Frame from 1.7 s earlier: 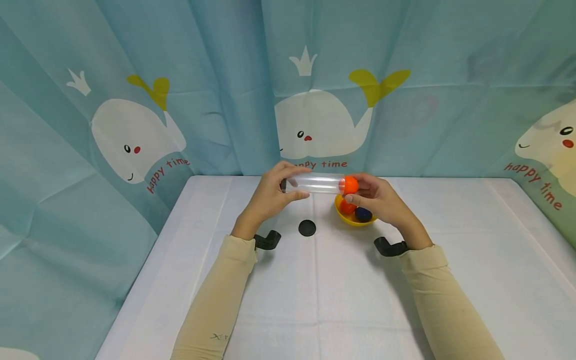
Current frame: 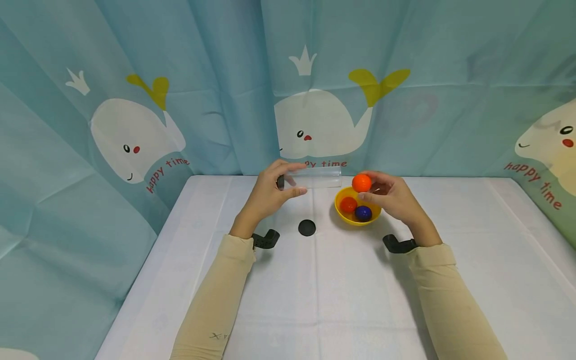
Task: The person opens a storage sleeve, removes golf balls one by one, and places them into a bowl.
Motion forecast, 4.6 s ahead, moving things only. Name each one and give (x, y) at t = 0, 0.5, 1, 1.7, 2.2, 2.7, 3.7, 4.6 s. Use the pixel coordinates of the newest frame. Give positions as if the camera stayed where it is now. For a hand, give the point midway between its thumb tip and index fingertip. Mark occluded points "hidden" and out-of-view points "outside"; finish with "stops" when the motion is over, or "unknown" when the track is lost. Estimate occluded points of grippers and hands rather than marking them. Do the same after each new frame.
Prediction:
clear plastic tube: (310, 179) (309, 179) (310, 177) (309, 172) (310, 174) (307, 171) (303, 179) (282, 191)
orange golf ball: (362, 183) (367, 184) (370, 185) (366, 191) (364, 197) (362, 203) stops
left hand: (306, 179) (305, 179) (306, 178) (305, 176) (304, 178) (302, 175) (302, 183) (282, 196)
right hand: (359, 185) (365, 185) (368, 187) (364, 192) (364, 195) (368, 192) (378, 185) (378, 185)

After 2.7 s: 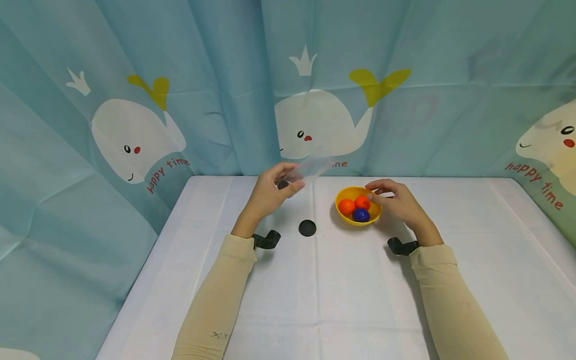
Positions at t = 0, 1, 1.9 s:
clear plastic tube: (307, 171) (304, 179) (282, 192)
left hand: (302, 175) (302, 184) (282, 197)
right hand: (369, 192) (378, 185) (378, 185)

